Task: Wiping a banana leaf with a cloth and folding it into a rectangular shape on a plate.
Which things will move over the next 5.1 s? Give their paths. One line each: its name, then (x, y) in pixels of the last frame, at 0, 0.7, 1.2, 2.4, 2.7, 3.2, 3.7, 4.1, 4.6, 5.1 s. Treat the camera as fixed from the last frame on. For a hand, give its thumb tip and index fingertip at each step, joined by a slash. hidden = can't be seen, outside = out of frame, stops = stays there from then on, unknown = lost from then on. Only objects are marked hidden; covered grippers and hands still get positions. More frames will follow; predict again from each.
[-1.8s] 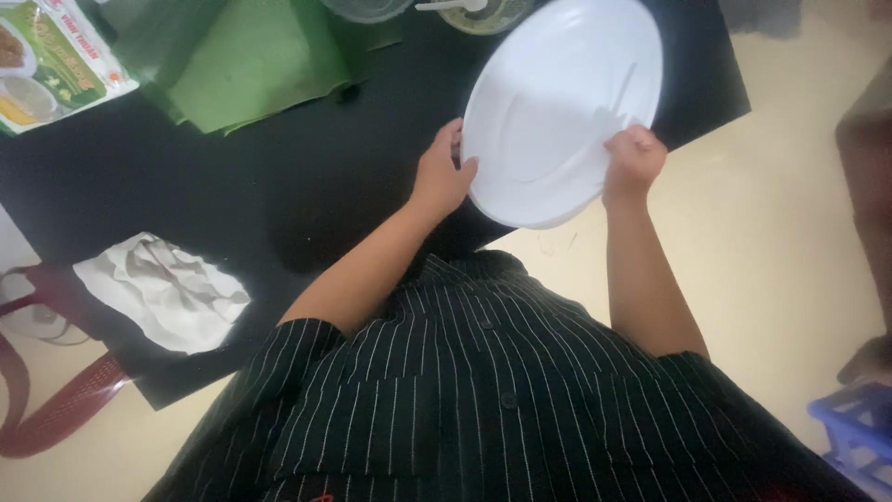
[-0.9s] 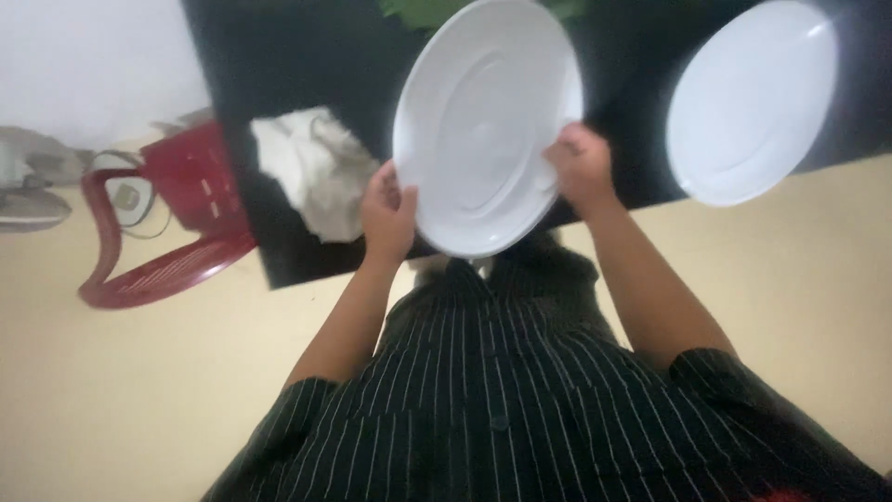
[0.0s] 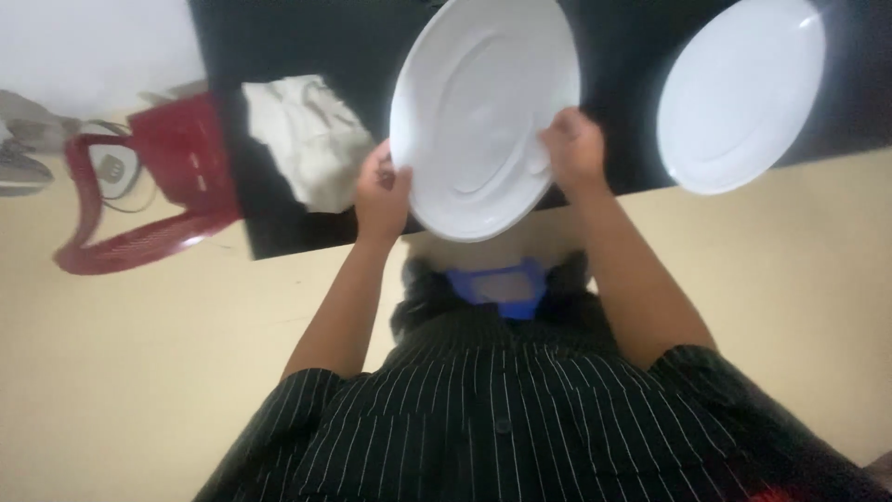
white oval plate: (484, 112) (531, 108) (524, 129) (513, 120) (515, 126) (517, 136) (513, 139) (517, 135) (514, 135) (512, 163)
white plastic spoon: (542, 153) (563, 123) (587, 96) (709, 114) stops
banana leaf piece: outside outside outside outside outside outside outside outside outside (484, 102)
left hand: (407, 170)/(388, 145) (462, 154)/(446, 135) (455, 151)/(436, 131) (450, 157)/(433, 128) (438, 148)/(429, 133) (433, 115)/(430, 99) (430, 104)/(426, 88) (433, 104)/(433, 90) (428, 101)/(430, 86) (423, 162)/(422, 133)
right hand: (546, 131)/(551, 134) (569, 109)/(570, 120) (580, 99)/(584, 107) (571, 52)/(582, 27) (585, 60)/(593, 38) (587, 68)/(595, 57) (511, 38)/(531, 23) outside outside (579, 96)/(564, 59)

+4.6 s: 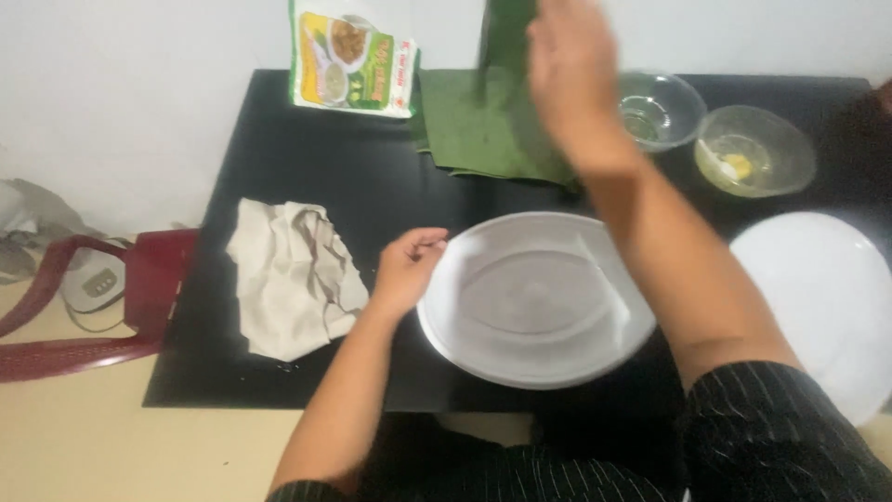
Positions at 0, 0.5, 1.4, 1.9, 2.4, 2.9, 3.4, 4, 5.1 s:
banana leaf piece: (507, 49) (499, 244) (562, 291) (552, 284) (515, 306) (527, 284) (529, 281) (532, 279) (530, 294)
off-white cloth: (294, 278) (294, 278) (294, 278) (274, 267) (575, 251) (524, 284) (500, 280) (509, 296) (731, 202)
left hand: (440, 245)/(446, 233) (416, 301)/(423, 269) (500, 372)/(482, 332) (505, 386)/(486, 328) (491, 370)/(477, 323) (490, 366)/(478, 324) (489, 368)/(479, 324) (488, 366)/(478, 324) (442, 299)/(451, 318)
right hand: (541, 26)/outside (622, 265)/(604, 223) (462, 273)/(451, 248) (310, 289)/(285, 266) (589, 249)/(600, 214) (491, 309)/(494, 296) (480, 297)/(483, 285) (481, 315)/(483, 300) (713, 197)/(709, 189)

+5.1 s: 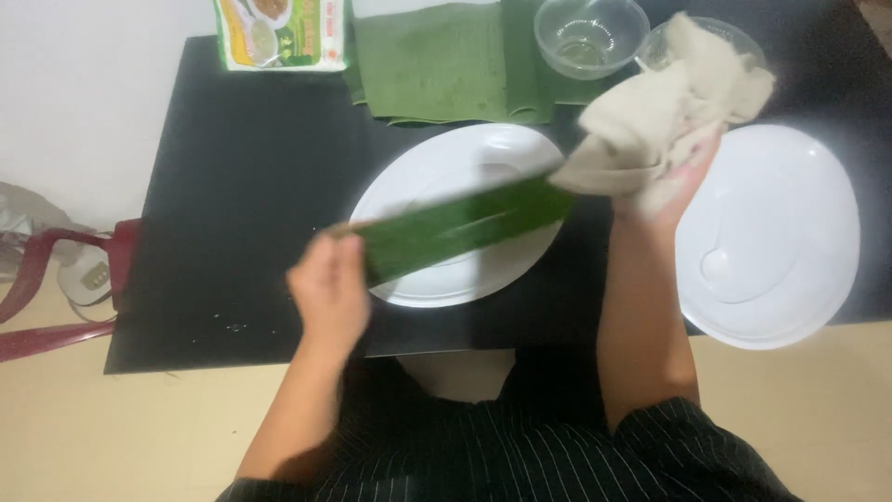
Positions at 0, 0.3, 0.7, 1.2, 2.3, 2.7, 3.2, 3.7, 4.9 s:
banana leaf piece: (460, 227) (444, 240) (449, 230) (450, 211) (443, 214) (433, 234) (439, 231) (420, 261) (427, 229)
off-white cloth: (662, 112) (672, 118) (612, 128) (429, 227) (443, 216) (513, 156) (551, 135) (537, 141) (541, 145)
left hand: (357, 235)/(372, 253) (346, 239)/(302, 207) (439, 292)/(432, 266) (449, 290)/(433, 266) (443, 292)/(431, 266) (443, 295)/(428, 263) (425, 341)/(433, 289) (346, 305)/(361, 298) (471, 289)/(448, 291)
right hand: (639, 106)/(643, 101) (647, 113)/(642, 109) (626, 122)/(617, 117) (414, 242)/(405, 216) (425, 228)/(428, 226) (500, 154)/(502, 151) (557, 117)/(554, 108) (525, 122)/(541, 112) (545, 126)/(546, 121)

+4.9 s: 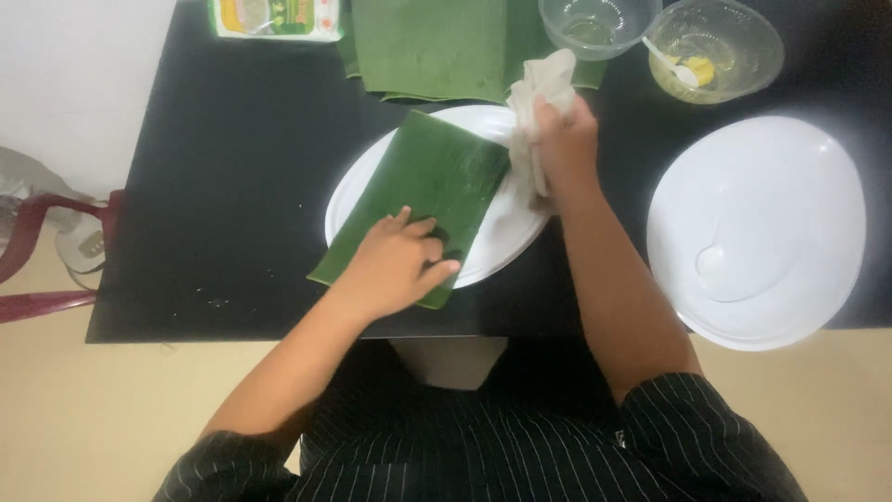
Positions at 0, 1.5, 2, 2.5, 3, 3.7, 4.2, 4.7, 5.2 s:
banana leaf piece: (415, 206) (403, 206) (408, 208) (408, 206) (409, 209) (408, 221) (385, 201) (436, 243) (429, 226)
off-white cloth: (538, 123) (473, 172) (479, 202) (439, 202) (415, 176) (529, 121) (602, 98) (625, 101) (556, 108)
left hand: (457, 270)/(435, 271) (430, 275)/(425, 245) (431, 277)/(428, 246) (428, 280)/(425, 247) (430, 276)/(424, 247) (378, 320)/(387, 279) (286, 227)/(292, 232) (370, 311)/(371, 294) (453, 274)/(430, 219)
right hand: (544, 103)/(546, 98) (467, 195)/(459, 180) (472, 231)/(454, 208) (439, 224)/(432, 208) (405, 203)/(381, 188) (526, 102)/(522, 82) (576, 84)/(570, 77) (601, 88)/(590, 79) (582, 88)/(568, 77)

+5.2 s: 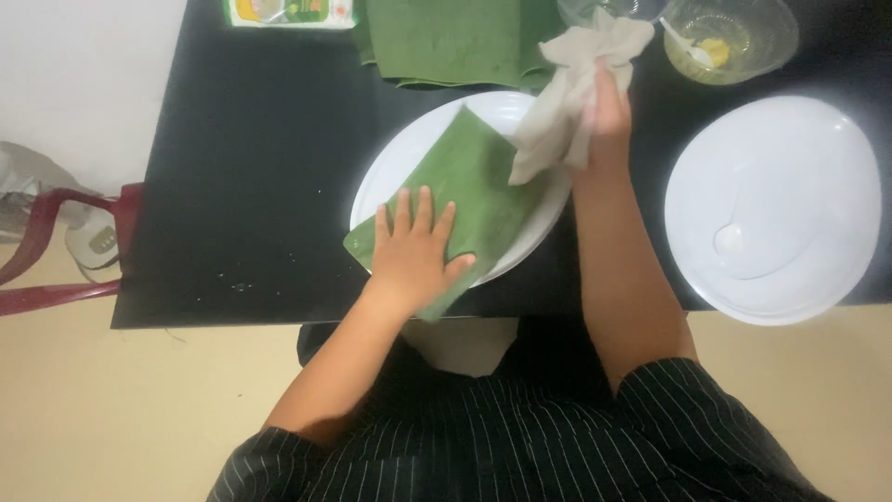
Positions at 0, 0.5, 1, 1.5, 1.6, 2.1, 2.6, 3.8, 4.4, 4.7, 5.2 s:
banana leaf piece: (449, 209) (443, 211) (443, 215) (445, 208) (446, 209) (443, 205) (438, 210) (445, 234) (449, 226) (461, 174) (434, 104)
off-white cloth: (574, 91) (470, 147) (454, 123) (466, 106) (464, 124) (519, 141) (480, 131) (338, 137) (243, 193) stops
left hand: (473, 256)/(449, 202) (474, 257)/(428, 208) (475, 257)/(427, 207) (476, 250)/(428, 198) (479, 259)/(431, 204) (476, 258)/(426, 205) (478, 258)/(426, 206) (487, 309)/(452, 222) (453, 295)/(470, 250) (401, 208)/(413, 216) (346, 88)/(398, 86)
right hand: (601, 70)/(585, 60) (484, 165)/(481, 159) (456, 128)/(451, 127) (466, 124)/(462, 105) (469, 146)/(459, 134) (509, 166)/(505, 143) (465, 152)/(461, 129) (300, 100)/(304, 113) (322, 140)/(320, 141) (611, 44)/(608, 47) (525, 89)/(518, 79)

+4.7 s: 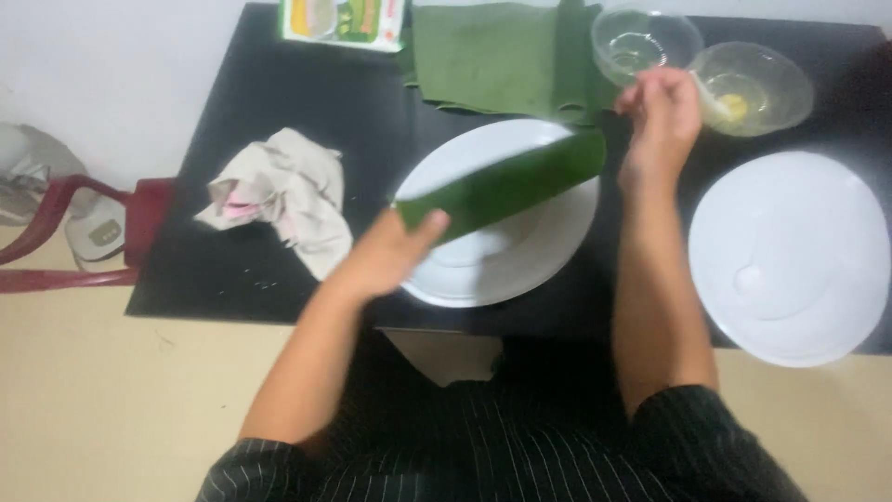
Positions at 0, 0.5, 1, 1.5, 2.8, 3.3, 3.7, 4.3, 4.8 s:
banana leaf piece: (502, 185) (477, 120) (491, 176) (478, 175) (482, 209) (465, 211) (440, 158) (408, 140) (396, 131)
narrow banana leaf strip: hidden hidden hidden hidden hidden (529, 249) (540, 204) (520, 159) (513, 138)
left hand: (442, 212)/(449, 223) (400, 96)/(446, 100) (427, 107)/(476, 136) (466, 147)/(461, 132) (473, 179)/(472, 158) (465, 183)/(468, 163) (440, 132)/(434, 116) (388, 94)/(401, 98) (359, 93)/(381, 93)
right hand: (651, 80)/(648, 83) (561, 116)/(554, 107) (518, 166)/(523, 145) (505, 150)/(509, 143) (546, 110)/(533, 133) (549, 125)/(559, 145) (607, 97)/(579, 114) (494, 189)/(499, 120) (477, 205)/(470, 206)

